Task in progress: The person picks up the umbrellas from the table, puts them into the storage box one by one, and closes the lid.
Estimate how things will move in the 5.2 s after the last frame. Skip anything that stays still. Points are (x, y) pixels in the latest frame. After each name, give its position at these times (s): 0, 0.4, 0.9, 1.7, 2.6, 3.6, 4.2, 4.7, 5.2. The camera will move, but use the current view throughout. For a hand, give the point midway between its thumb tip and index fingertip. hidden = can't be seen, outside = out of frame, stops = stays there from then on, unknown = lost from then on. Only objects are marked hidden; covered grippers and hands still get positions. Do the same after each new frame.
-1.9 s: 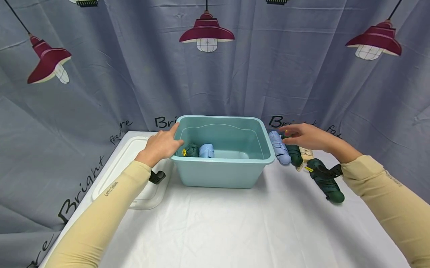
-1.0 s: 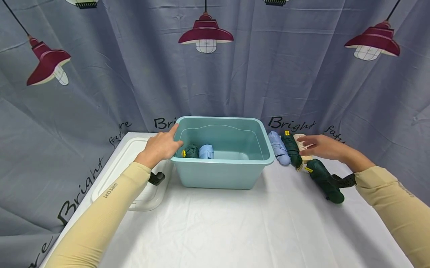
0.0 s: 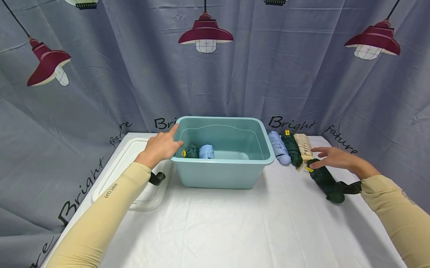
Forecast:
dark green folded umbrella: (326, 181) (326, 181) (326, 181) (325, 180) (321, 174) (301, 155) (290, 145) (282, 138) (269, 131)
right hand: (317, 158) (318, 162) (318, 166) (321, 168) (318, 161) (297, 139) (285, 129) (278, 120) (266, 114)

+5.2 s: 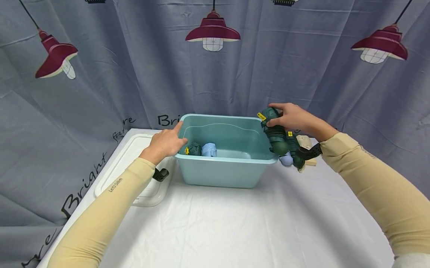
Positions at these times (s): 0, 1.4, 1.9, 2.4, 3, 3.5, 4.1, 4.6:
dark green folded umbrella: (275, 131) (246, 135) (240, 139) (233, 144) (228, 149) (226, 152) stops
right hand: (272, 114) (243, 122) (236, 126) (229, 132) (225, 139) (223, 145) (223, 152) (225, 146)

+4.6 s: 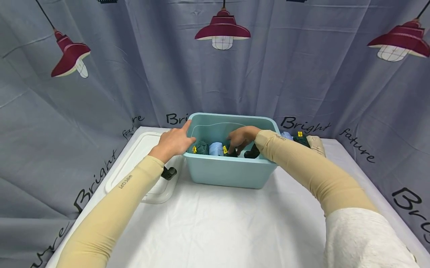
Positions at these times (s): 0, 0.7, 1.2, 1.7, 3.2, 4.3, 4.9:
right hand: (233, 146) (234, 146) (238, 141) (247, 134) (298, 126) (318, 140) (322, 144)

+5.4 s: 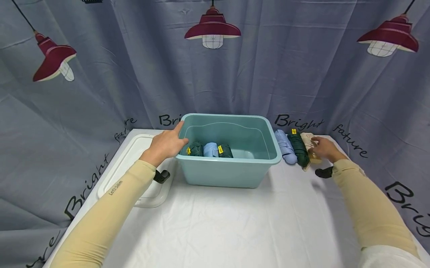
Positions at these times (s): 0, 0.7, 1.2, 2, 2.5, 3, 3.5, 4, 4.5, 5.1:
cream folded umbrella: (310, 148) (311, 149) (312, 150) (315, 152) (318, 153) (320, 150) (317, 145) (311, 139) (304, 133) (288, 128)
right hand: (317, 145) (318, 147) (319, 147) (321, 147) (324, 149) (326, 145) (324, 140) (318, 132) (309, 125) (292, 120)

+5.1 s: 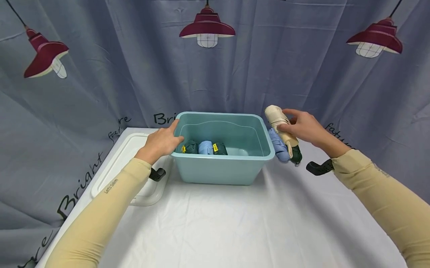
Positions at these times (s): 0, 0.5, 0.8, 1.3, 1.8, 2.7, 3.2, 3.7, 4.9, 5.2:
cream folded umbrella: (282, 126) (266, 126) (258, 128) (248, 132) (240, 138) (235, 145) (234, 148) stops
right hand: (285, 118) (268, 121) (259, 123) (248, 128) (240, 135) (237, 145) (237, 151) (240, 153) (242, 130) (248, 123)

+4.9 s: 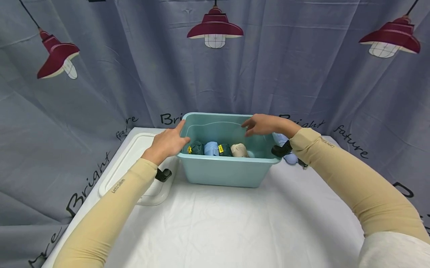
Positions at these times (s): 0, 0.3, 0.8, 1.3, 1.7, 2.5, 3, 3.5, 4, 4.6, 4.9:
right hand: (249, 131) (255, 124) (269, 115) (285, 118) (292, 124) (302, 133) (305, 137) (306, 140) stops

